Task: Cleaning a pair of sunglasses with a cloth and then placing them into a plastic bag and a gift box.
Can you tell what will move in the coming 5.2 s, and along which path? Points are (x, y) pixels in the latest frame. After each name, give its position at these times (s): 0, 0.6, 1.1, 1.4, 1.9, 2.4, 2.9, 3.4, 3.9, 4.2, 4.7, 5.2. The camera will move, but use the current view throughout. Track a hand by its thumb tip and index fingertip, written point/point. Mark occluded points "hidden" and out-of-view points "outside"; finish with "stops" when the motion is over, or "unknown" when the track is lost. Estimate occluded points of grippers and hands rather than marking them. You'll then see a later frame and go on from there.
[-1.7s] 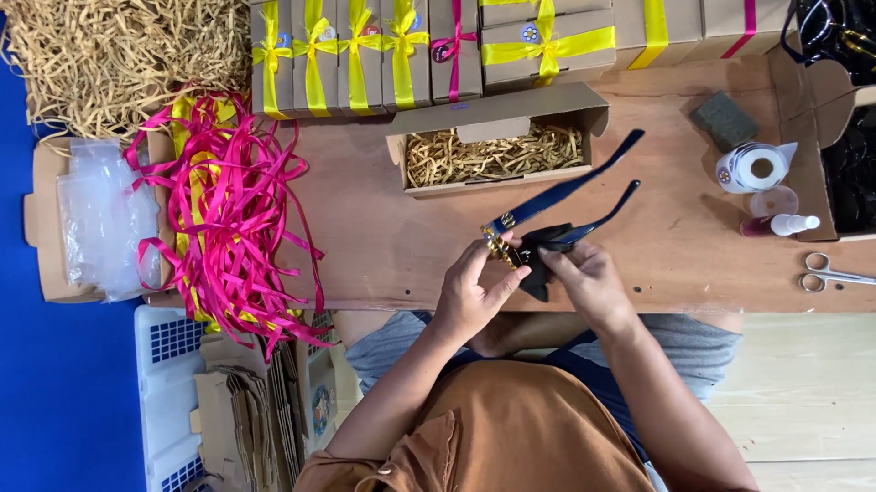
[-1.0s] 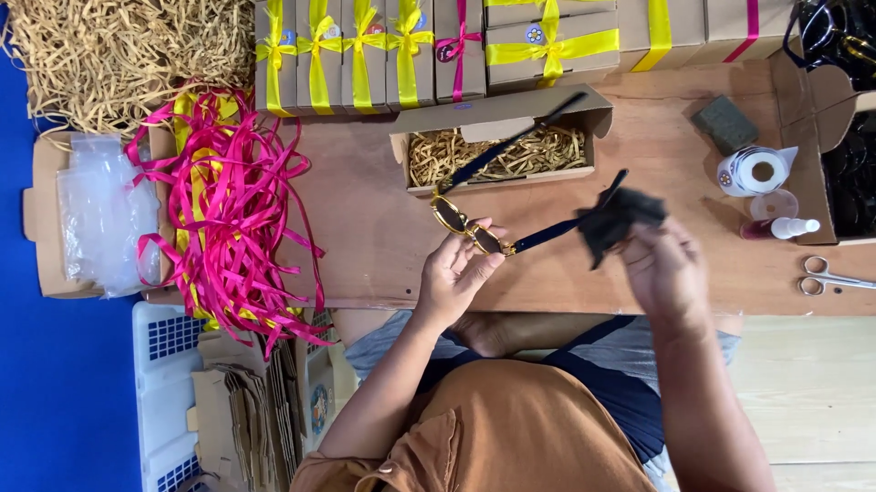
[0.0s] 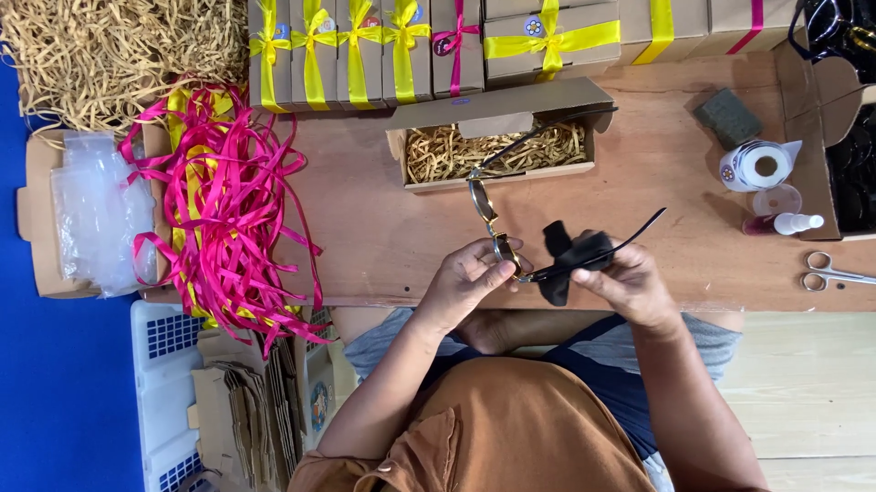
gold-framed sunglasses: (493, 230) (514, 233) (513, 227) (511, 226) (521, 230) (526, 229) (524, 227) (524, 227) (523, 227) (522, 228) (533, 232) (524, 235)
black cleaning cloth: (571, 258) (602, 228) (536, 257) (570, 249) (532, 254) (529, 249) (523, 254) (527, 251) (523, 258) (521, 270) (528, 254) (527, 260)
left hand: (514, 267)/(522, 242) (494, 264)/(528, 257) (489, 258)/(512, 251) (489, 251)/(517, 252) (498, 262)/(521, 266) (498, 261)/(513, 274) (497, 259)/(514, 271) (500, 259)/(516, 268) (503, 260)/(526, 263) (500, 260)/(522, 230) (509, 258)/(502, 226) (528, 234)/(530, 235)
right hand: (572, 273)/(573, 266) (631, 234)/(619, 219) (549, 271)/(544, 266) (582, 271)/(577, 264) (524, 274)/(523, 260) (529, 287)/(500, 254) (531, 294)/(510, 274) (532, 290)/(506, 262) (559, 275)/(529, 253) (526, 260)/(533, 232) (531, 250)/(531, 242) (532, 251)/(539, 224)

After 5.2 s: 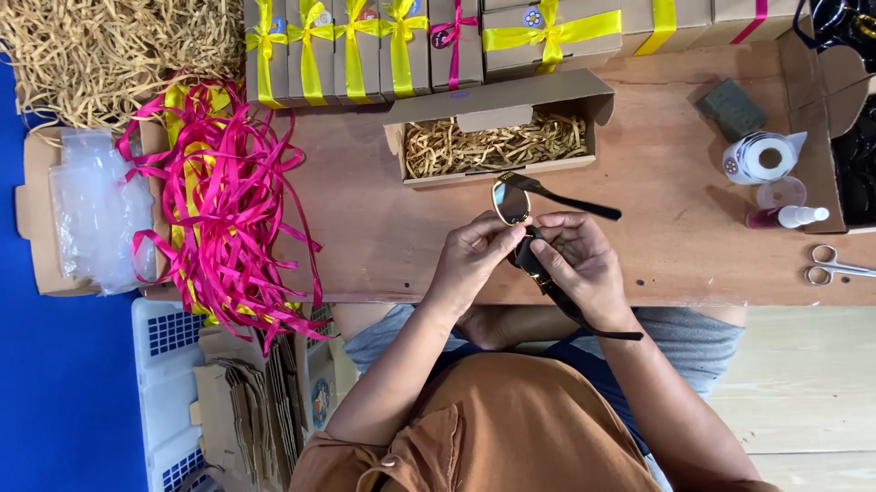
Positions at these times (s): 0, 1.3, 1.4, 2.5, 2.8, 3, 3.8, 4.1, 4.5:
gold-framed sunglasses: (524, 230) (517, 222) (517, 222) (494, 224) (505, 238) (507, 231) (496, 219) (522, 237) (535, 253)
black cleaning cloth: (527, 256) (569, 238) (572, 241) (530, 226) (528, 227) (527, 242) (587, 243) (571, 225) (549, 228)
left hand: (528, 229)/(530, 230) (521, 220)/(522, 224) (523, 220)/(525, 224) (499, 235)/(495, 222) (517, 238)/(505, 238) (516, 232)/(505, 231) (499, 221)/(502, 211) (523, 237)/(526, 233) (541, 258)/(541, 257)
right hand: (532, 246)/(539, 219) (596, 235)/(596, 226) (596, 239)/(598, 228) (547, 247)/(542, 222) (546, 243)/(533, 224) (536, 247)/(524, 229) (607, 251)/(613, 227) (577, 237)/(582, 221) (547, 208)/(576, 189)

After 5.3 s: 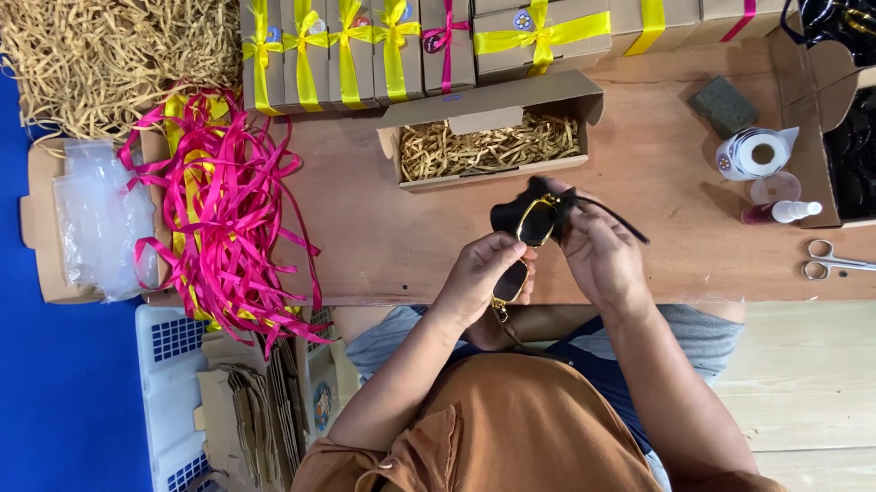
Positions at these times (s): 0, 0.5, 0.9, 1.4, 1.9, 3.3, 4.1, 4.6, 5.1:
black cleaning cloth: (523, 213) (556, 235) (581, 212) (543, 232) (543, 228) (571, 220) (546, 223) (558, 221) (587, 218)
left hand: (527, 245)/(530, 253) (524, 244)/(529, 256) (513, 238)/(517, 251) (516, 230)/(521, 255) (516, 225)/(519, 253) (510, 229)/(522, 251) (525, 234)/(525, 262) (530, 241)/(533, 266) (512, 229)/(526, 248)
right hand: (574, 213)/(562, 185) (570, 230)/(553, 198) (592, 228)/(592, 210) (540, 241)/(538, 230) (535, 241)/(528, 232) (595, 214)/(594, 204) (529, 244)/(542, 233) (541, 209)/(541, 237) (587, 217)/(584, 198)

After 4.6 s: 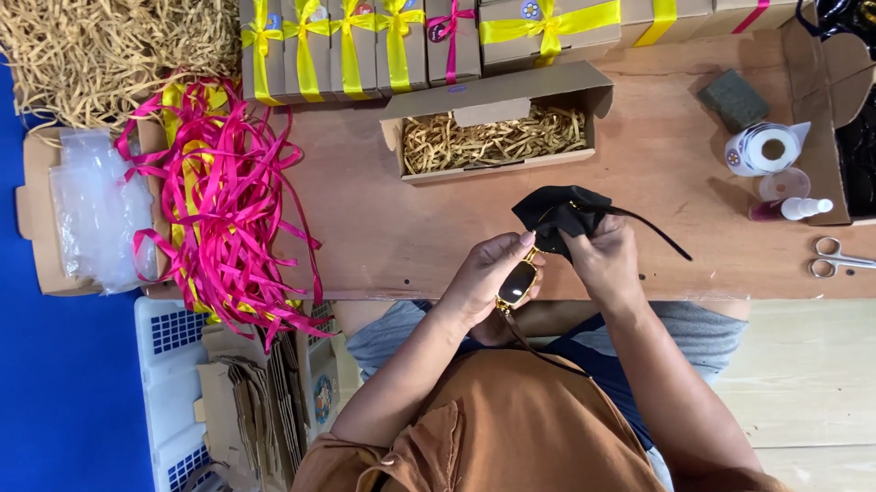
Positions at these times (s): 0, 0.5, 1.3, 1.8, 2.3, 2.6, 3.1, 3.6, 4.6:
gold-framed sunglasses: (534, 251) (522, 242) (516, 227) (520, 234) (524, 234) (520, 228) (521, 228) (535, 252) (520, 237)
black cleaning cloth: (561, 216) (591, 212) (528, 252) (529, 264) (534, 261) (542, 257) (549, 253) (550, 229) (662, 199)
left hand: (533, 236)/(535, 262) (514, 223)/(528, 243) (509, 223)/(519, 230) (516, 231)/(524, 233) (520, 234)/(531, 235) (515, 229)/(529, 231) (514, 227)/(529, 230) (534, 249)/(539, 256) (514, 234)/(525, 245)
right hand: (544, 203)/(544, 232) (590, 212)/(588, 192) (519, 251)/(519, 248) (521, 267)/(515, 271) (523, 266)/(514, 257) (539, 260)/(527, 260) (543, 248)/(533, 244) (537, 232)/(535, 216) (667, 207)/(665, 189)

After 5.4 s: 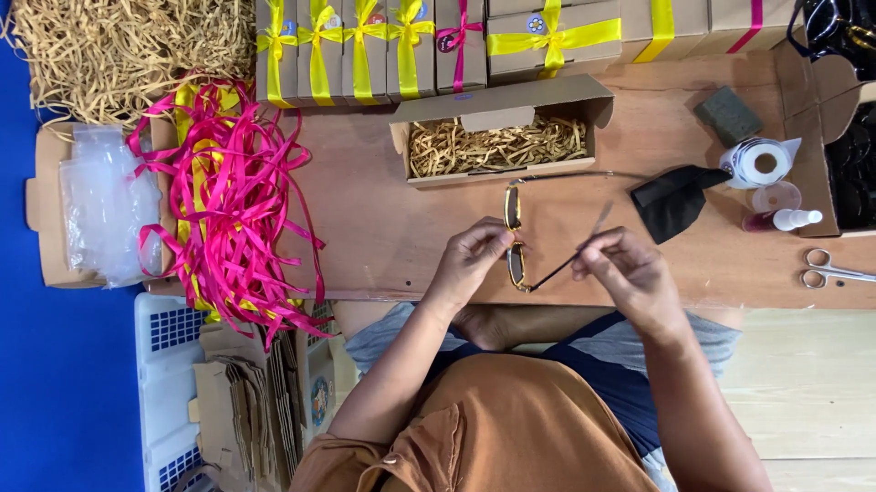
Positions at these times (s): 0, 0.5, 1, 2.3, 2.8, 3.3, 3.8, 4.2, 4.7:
gold-framed sunglasses: (515, 236) (522, 245) (515, 223) (501, 234) (506, 231) (506, 232) (499, 227) stops
left hand: (513, 235)/(520, 236) (518, 246)/(522, 248) (506, 223)/(512, 223) (460, 215)/(463, 207) (460, 217)/(462, 213) (455, 218)/(456, 212) (394, 294)/(398, 311) (345, 313)/(340, 316) (325, 299)/(339, 313)
right hand: (586, 256)/(581, 254) (646, 220)/(684, 167) (569, 252)/(568, 247) (535, 237)/(526, 225) (548, 224)/(541, 213) (555, 261)/(556, 218) (549, 225)/(550, 217) (566, 219)/(553, 204) (571, 221)/(555, 208)

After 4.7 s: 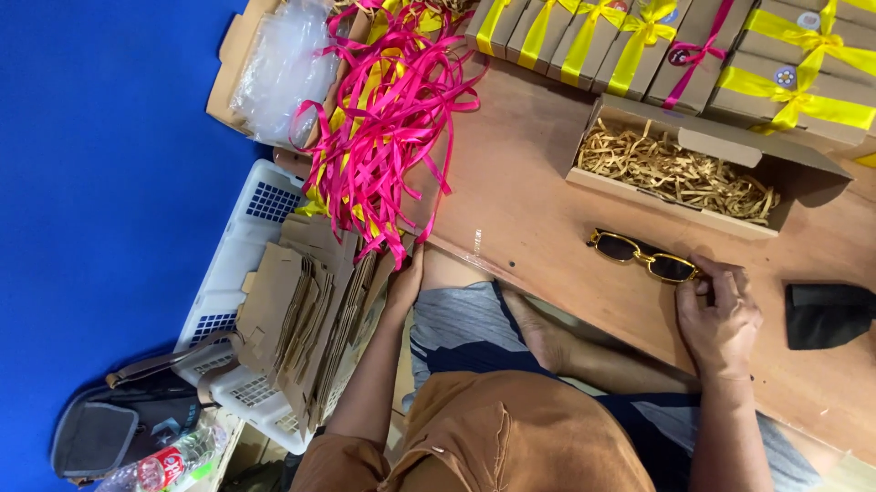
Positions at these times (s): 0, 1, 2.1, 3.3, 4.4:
left hand: (419, 240)/(416, 260) (456, 288)/(423, 281) (567, 240)/(578, 219) (567, 235)/(575, 218) (388, 232)/(384, 222)
right hand: (705, 281)/(697, 261) (700, 278)/(696, 257) (669, 264)/(671, 242) (679, 261)/(673, 237) (679, 261)/(674, 241)

